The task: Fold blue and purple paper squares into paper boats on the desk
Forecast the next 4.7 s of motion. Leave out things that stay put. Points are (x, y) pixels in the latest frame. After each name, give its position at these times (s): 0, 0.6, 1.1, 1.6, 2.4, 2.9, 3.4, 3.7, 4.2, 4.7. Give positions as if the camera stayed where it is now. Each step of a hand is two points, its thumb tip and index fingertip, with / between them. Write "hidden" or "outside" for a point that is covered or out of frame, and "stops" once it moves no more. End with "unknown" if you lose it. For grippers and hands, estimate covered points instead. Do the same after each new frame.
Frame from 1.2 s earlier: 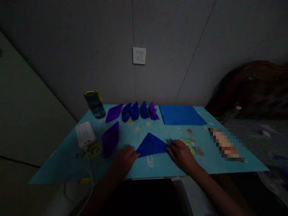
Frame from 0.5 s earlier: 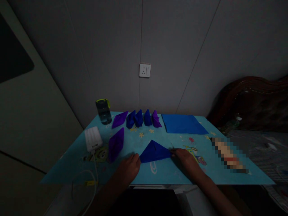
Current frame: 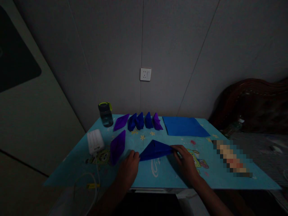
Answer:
dark blue folded paper boat: (155, 151) (156, 143) (154, 142) (148, 141) (147, 145) (152, 153) (145, 149) (152, 158) (158, 164) (158, 166)
left hand: (136, 159)/(138, 159) (138, 154)/(139, 151) (150, 156)/(149, 156) (145, 154)/(149, 152) (145, 148)/(144, 148) (146, 152)/(148, 158) (142, 153)/(136, 143) (152, 171)/(154, 162) (152, 175)/(156, 170) (147, 161)/(154, 153)
right hand: (174, 152)/(170, 148) (179, 149)/(174, 146) (166, 156)/(161, 150) (156, 167)/(148, 159) (155, 148)/(154, 154) (154, 136)/(154, 144) (147, 168)/(144, 160) (161, 174)/(155, 170) (168, 175)/(162, 172) (165, 157)/(162, 155)

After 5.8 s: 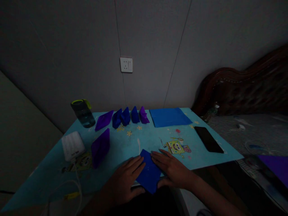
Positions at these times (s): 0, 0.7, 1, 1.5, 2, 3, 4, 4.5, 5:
dark blue folded paper boat: (148, 172) (146, 159) (146, 158) (151, 162) (151, 163) (154, 159) (140, 130) (144, 130) (145, 135)
left hand: (142, 189)/(147, 165) (135, 152)/(138, 149) (135, 154)/(140, 151) (138, 165)/(150, 157) (140, 167)/(149, 161) (148, 164)/(151, 158) (136, 126)/(139, 123) (144, 134)/(142, 124) (145, 137)/(145, 134)
right hand: (158, 190)/(150, 160) (156, 151)/(152, 150) (157, 150)/(151, 152) (155, 157)/(152, 156) (160, 172)/(152, 157) (164, 167)/(157, 153) (146, 132)/(139, 125) (147, 131)/(145, 123) (145, 134)/(150, 138)

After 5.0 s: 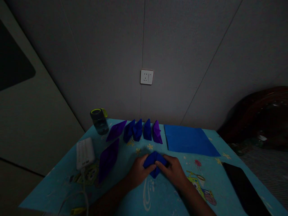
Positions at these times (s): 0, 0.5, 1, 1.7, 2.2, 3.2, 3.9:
dark blue folded paper boat: (155, 162) (157, 167) (157, 166) (154, 159) (154, 157) (151, 161) (144, 158)
left hand: (155, 165)/(155, 160) (157, 167)/(157, 156) (154, 161)/(152, 150) (146, 157)/(144, 151) unknown
right hand: (155, 162)/(160, 166) (155, 160)/(155, 160) (160, 155)/(160, 156) (170, 151)/(172, 150) (163, 156)/(163, 152) (157, 162)/(159, 158) (149, 163)/(150, 170)

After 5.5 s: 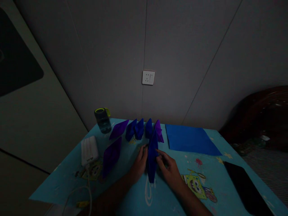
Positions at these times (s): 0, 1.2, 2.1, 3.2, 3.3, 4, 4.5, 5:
dark blue folded paper boat: (153, 156) (154, 162) (153, 162) (144, 167) (138, 171) (125, 168) (123, 166) (121, 165)
left hand: (147, 148)/(148, 143) (150, 157)/(151, 151) (152, 154)/(154, 150) (135, 171)/(135, 156) (125, 177)/(129, 166) (108, 177)/(110, 162) (107, 174)/(111, 163) (106, 171)/(110, 161)
right hand: (157, 157)/(154, 151) (158, 158)/(158, 147) (156, 160)/(152, 153) (147, 164)/(151, 173) (141, 166)/(147, 176) (131, 166)/(133, 173) (127, 164)/(129, 172) (127, 163)/(128, 170)

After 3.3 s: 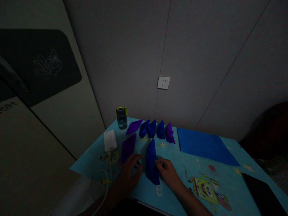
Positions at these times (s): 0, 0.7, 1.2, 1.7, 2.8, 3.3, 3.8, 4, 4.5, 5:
dark blue folded paper boat: (152, 162) (141, 159) (139, 157) (137, 155) stops
blue paper sheet: (203, 146) (203, 146) (203, 146) (203, 146) (210, 148) (210, 142) (194, 199) (182, 203) (175, 182) (171, 178)
left hand: (141, 165)/(144, 157) (125, 164)/(128, 152) (124, 162)/(128, 154) (123, 159)/(127, 152) (160, 197)/(168, 194) (168, 198)/(176, 191) (163, 181)/(155, 158) (164, 214)/(170, 198) (158, 194)/(157, 180) (158, 186)/(169, 183)
right hand: (154, 160)/(158, 169) (144, 159)/(145, 166) (141, 158)/(142, 164) (142, 155)/(141, 162) (197, 151)/(197, 151) (224, 154)/(223, 153) outside outside (202, 199)/(199, 197) (191, 188)/(192, 170)

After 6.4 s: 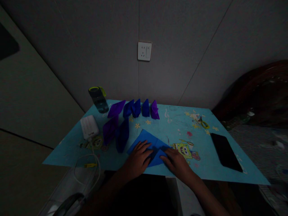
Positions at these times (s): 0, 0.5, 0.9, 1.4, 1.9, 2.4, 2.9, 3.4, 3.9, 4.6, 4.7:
blue paper sheet: (149, 148) (150, 148) (159, 147) (168, 154) (158, 156) (155, 156) (153, 155) (154, 158) (158, 159) stops
left hand: (150, 158)/(155, 152) (155, 169)/(156, 156) (151, 158)/(154, 150) (153, 157)/(160, 153) (157, 157)/(159, 150) (148, 149)/(146, 137) (147, 145)/(142, 132) (146, 151)/(155, 143) (154, 166)/(161, 156) (153, 167)/(161, 155) (153, 167)/(160, 153)
right hand: (161, 157)/(160, 156) (162, 156)/(163, 157) (165, 157)/(167, 158) (184, 154)/(184, 149) (172, 157)/(161, 148) (164, 160)/(159, 150) (164, 160)/(156, 153) (164, 160)/(155, 152) (164, 162)/(159, 157) (167, 162)/(160, 151) (169, 158)/(160, 147)

